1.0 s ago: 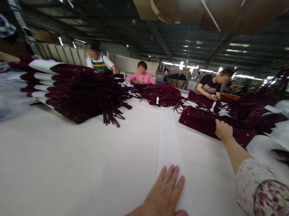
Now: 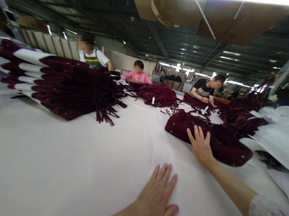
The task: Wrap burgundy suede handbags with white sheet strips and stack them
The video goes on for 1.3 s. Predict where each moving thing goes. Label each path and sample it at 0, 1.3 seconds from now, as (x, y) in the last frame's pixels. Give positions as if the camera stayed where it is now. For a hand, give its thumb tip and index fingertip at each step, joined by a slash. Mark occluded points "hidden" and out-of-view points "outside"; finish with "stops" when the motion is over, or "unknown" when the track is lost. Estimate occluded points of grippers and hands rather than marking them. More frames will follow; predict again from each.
burgundy suede handbag: (207, 138) (211, 131)
left hand: (177, 212)/(180, 177) (183, 211)/(181, 180)
right hand: (196, 142)/(189, 129) (197, 126)/(196, 119)

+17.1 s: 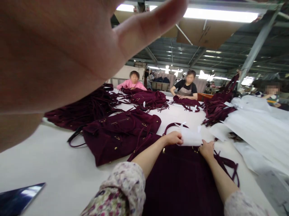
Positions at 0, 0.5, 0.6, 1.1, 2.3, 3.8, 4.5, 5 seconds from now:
white sheet strip: (191, 137) (184, 140) (188, 138) (189, 147) (173, 153) (176, 165) (176, 164) (176, 168)
left hand: (182, 144)/(182, 143) (172, 150)/(173, 150) (172, 151)/(171, 150) (171, 152)/(170, 151) (167, 147)/(164, 146) (167, 150)/(165, 148) stops
right hand: (201, 145)/(200, 140) (186, 164)/(183, 151) (185, 165)/(183, 155) (184, 164)/(182, 162) (184, 163)/(179, 153) (184, 165)/(179, 156) stops

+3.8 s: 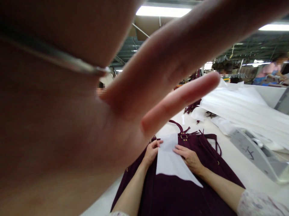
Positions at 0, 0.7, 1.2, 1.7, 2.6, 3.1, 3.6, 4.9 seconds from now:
burgundy suede handbag: (176, 180) (176, 180) (176, 180) (176, 180) (176, 180) (176, 180) (176, 180) (187, 200)
white sheet strip: (172, 160) (171, 159) (172, 163) (171, 164) (172, 165) (172, 165) (172, 166) (201, 174)
left hand: (160, 150)/(158, 148) (159, 150)/(158, 149) (159, 151)/(158, 149) (159, 151)/(158, 149) (160, 151)/(159, 149) (160, 151)/(159, 149) (160, 151)/(159, 149) outside
right hand: (178, 156)/(172, 150) (179, 156)/(172, 151) (179, 157)/(172, 151) (179, 157)/(173, 151) (180, 157)/(173, 151) (179, 157)/(173, 152) (179, 157)/(173, 152) outside/(212, 207)

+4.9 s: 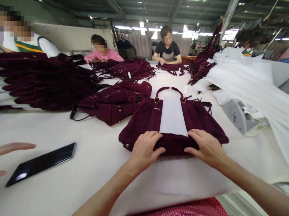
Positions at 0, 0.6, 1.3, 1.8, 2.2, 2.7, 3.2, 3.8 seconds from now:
burgundy suede handbag: (173, 126) (172, 124) (174, 121) (173, 121) (173, 121) (168, 121) (164, 120) (161, 120)
left hand: (163, 149)/(163, 138) (146, 145)/(151, 133) (140, 135)/(144, 136) (164, 138)/(162, 132) (162, 137)/(160, 141) (148, 149)/(157, 142) (183, 139)/(181, 142) (180, 139)/(179, 141)
right hand: (186, 148)/(188, 134) (198, 139)/(188, 136) (178, 144)/(181, 131) (177, 137)/(177, 130) (187, 144)/(178, 139) (192, 149)/(179, 142) (193, 148)/(181, 144) (205, 125)/(207, 127)

